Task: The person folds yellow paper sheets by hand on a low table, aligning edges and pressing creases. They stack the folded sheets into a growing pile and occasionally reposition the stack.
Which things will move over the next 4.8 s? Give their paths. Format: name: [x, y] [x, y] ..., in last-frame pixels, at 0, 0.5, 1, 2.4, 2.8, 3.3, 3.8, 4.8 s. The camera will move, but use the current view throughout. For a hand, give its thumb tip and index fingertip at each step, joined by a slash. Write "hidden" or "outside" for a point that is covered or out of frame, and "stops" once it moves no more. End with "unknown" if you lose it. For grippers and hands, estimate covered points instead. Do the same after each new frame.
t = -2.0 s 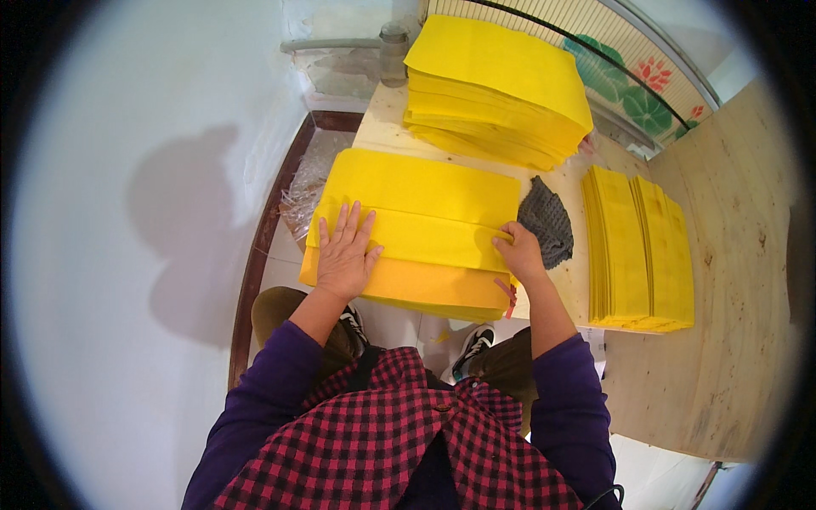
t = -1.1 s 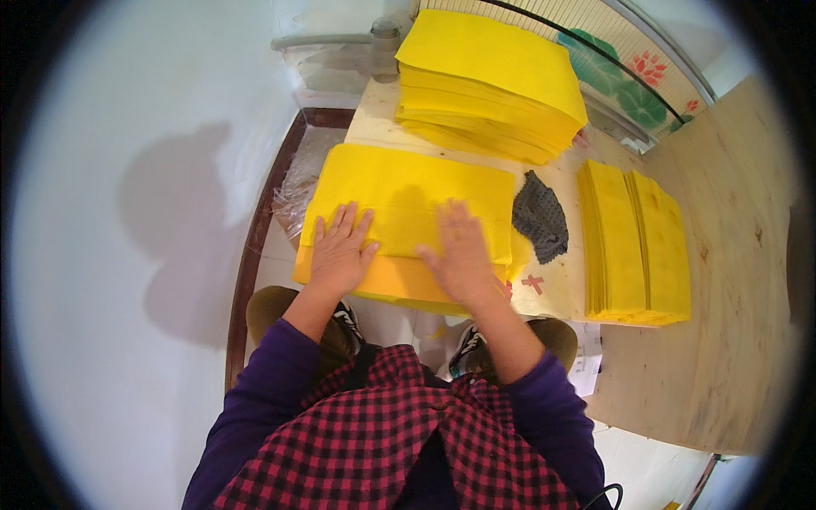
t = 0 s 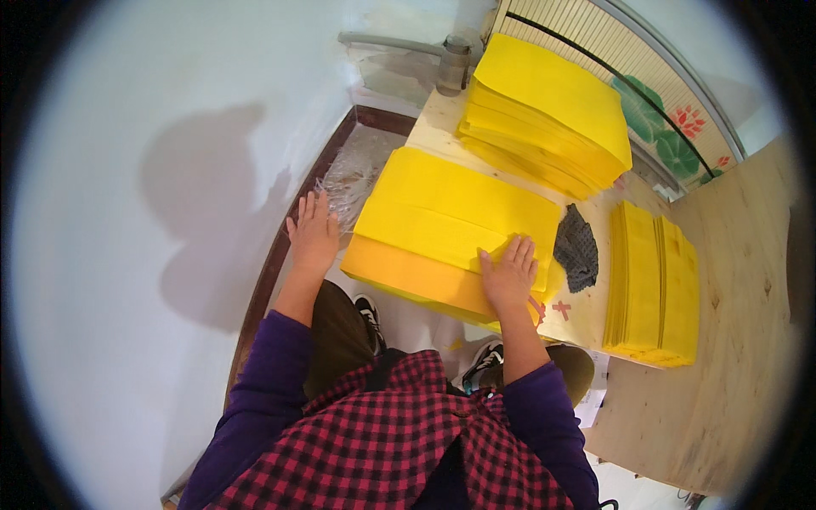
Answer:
left hand: [337, 216]/[326, 192] [442, 248]/[440, 215] [437, 248]/[435, 215] [423, 250]/[428, 219] [427, 254]/[430, 222] unknown
right hand: [482, 253]/[521, 237] [482, 253]/[519, 238] [553, 293]/[559, 285] [538, 258]/[543, 244] [529, 259]/[536, 250] [529, 264]/[532, 252] [526, 265]/[526, 261] [527, 262]/[532, 256]

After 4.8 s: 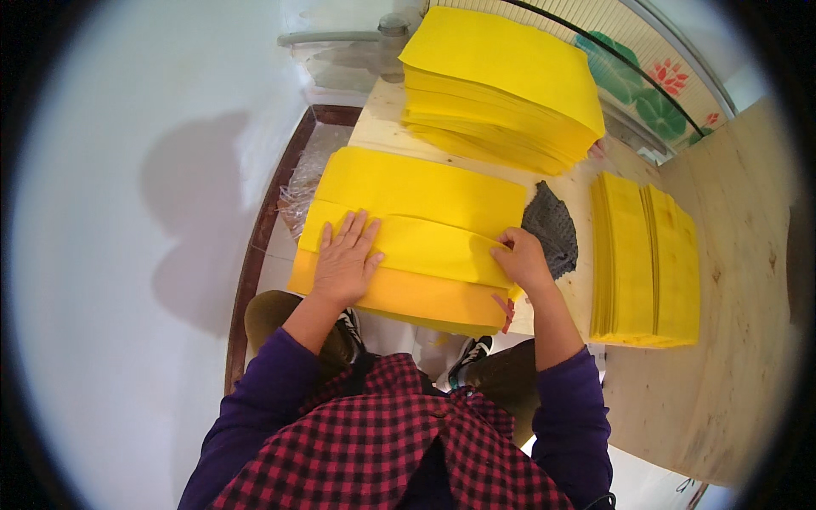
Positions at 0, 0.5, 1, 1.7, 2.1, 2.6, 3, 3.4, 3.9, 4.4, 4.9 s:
right hand: [494, 252]/[501, 244] [452, 268]/[466, 237] [420, 257]/[460, 228] [429, 258]/[471, 229] [430, 258]/[471, 229] [434, 275]/[450, 251] [487, 274]/[471, 266] [521, 252]/[502, 245] [512, 235]/[507, 238] [515, 238]/[507, 239] [518, 216]/[517, 216]

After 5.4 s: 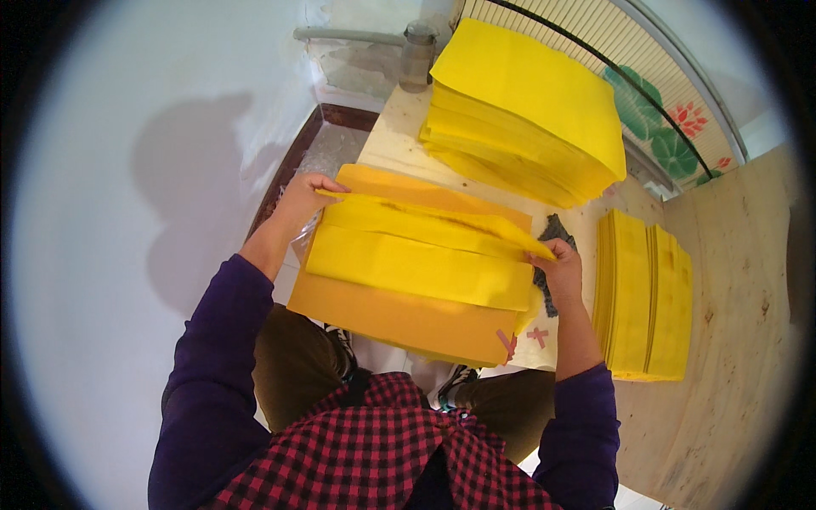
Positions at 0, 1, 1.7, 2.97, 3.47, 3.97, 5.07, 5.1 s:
left hand: [338, 201]/[341, 195] [400, 238]/[404, 207] [397, 247]/[398, 215] [393, 251]/[395, 217] [402, 259]/[404, 224] [407, 276]/[411, 228] [406, 238]/[423, 216] [406, 237]/[423, 215]
right hand: [532, 250]/[534, 247] [527, 267]/[525, 263] [529, 257]/[538, 241] [526, 270]/[538, 256] [530, 263]/[537, 247] [535, 255]/[533, 249] [564, 276]/[553, 269] [559, 281]/[549, 274]

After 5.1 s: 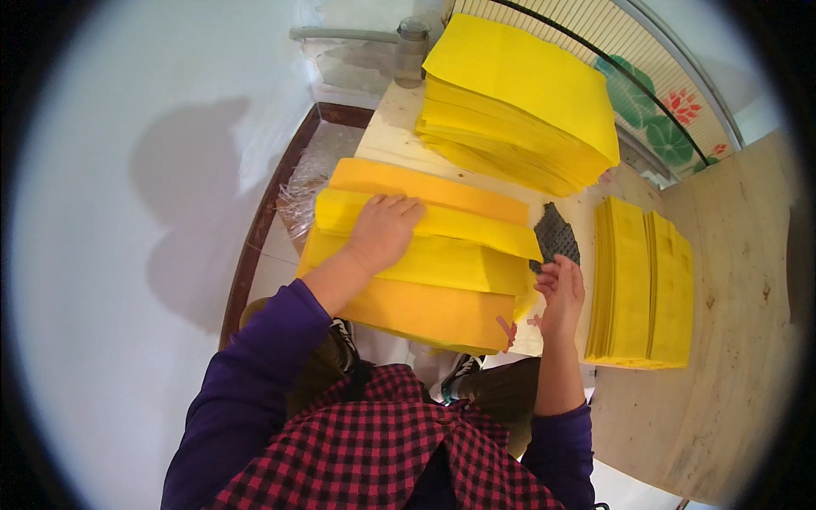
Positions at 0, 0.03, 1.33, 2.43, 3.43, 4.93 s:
left hand: [405, 228]/[420, 205] [405, 227]/[420, 205] [398, 226]/[411, 208] [375, 228]/[395, 197] [325, 226]/[345, 202] [326, 224]/[342, 202]
right hand: [562, 261]/[551, 256] [557, 267]/[547, 260] [502, 265]/[512, 240] [514, 241]/[535, 221] [509, 243]/[531, 218] [425, 279]/[424, 271]

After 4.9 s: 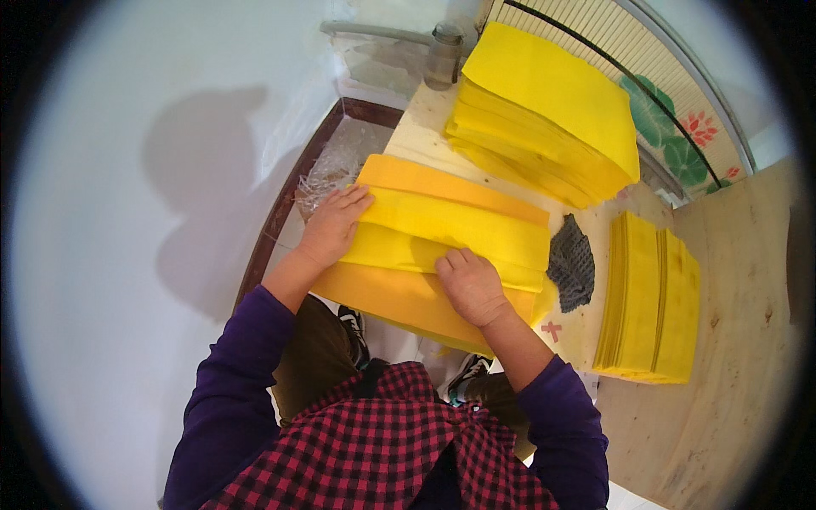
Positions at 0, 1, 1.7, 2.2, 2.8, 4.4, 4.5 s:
left hand: [352, 218]/[370, 198] [355, 230]/[365, 211] [353, 236]/[364, 214] [354, 239]/[363, 213] [451, 242]/[441, 204] [366, 200]/[362, 178] [365, 199]/[361, 177]
right hand: [447, 280]/[447, 272] [423, 296]/[429, 254] [410, 285]/[426, 243] [458, 249]/[489, 219] [463, 251]/[490, 221] [542, 235]/[547, 222] [541, 235]/[547, 223]

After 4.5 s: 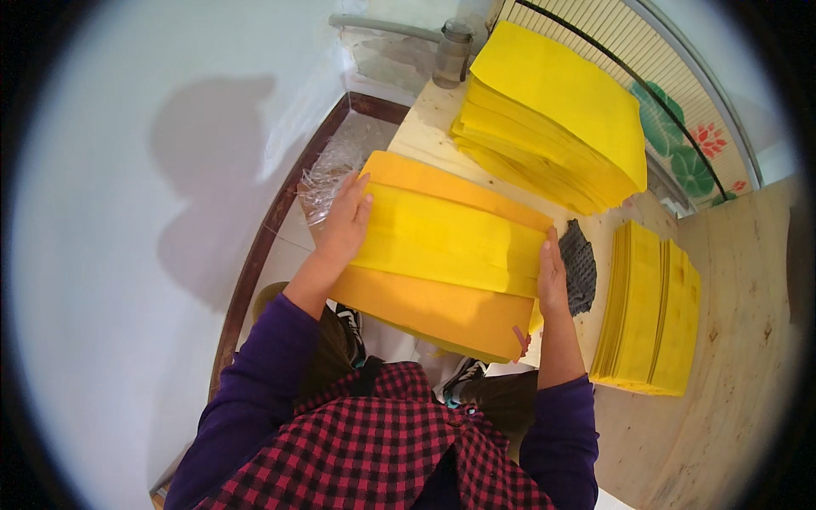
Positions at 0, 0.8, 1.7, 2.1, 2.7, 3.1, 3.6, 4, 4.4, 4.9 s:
yellow paper sheet: [447, 240] [439, 236] [443, 235] [444, 251] [436, 249] [437, 248] [437, 259] [434, 269] stops
left hand: [367, 197]/[364, 175] [318, 252]/[314, 223] [343, 287]/[348, 260] [356, 290]/[363, 264] [380, 291]/[382, 259] [372, 275]/[382, 257] [369, 289]/[378, 273] [367, 304]/[378, 288] stops
right hand: [544, 241]/[550, 228] [537, 282]/[547, 271] [535, 288]/[547, 278] [529, 306]/[541, 293] [498, 324]/[507, 303] [485, 313]/[486, 296] [492, 318]/[489, 308] [488, 334]/[488, 319] [460, 340]/[470, 314] [456, 338]/[478, 303]

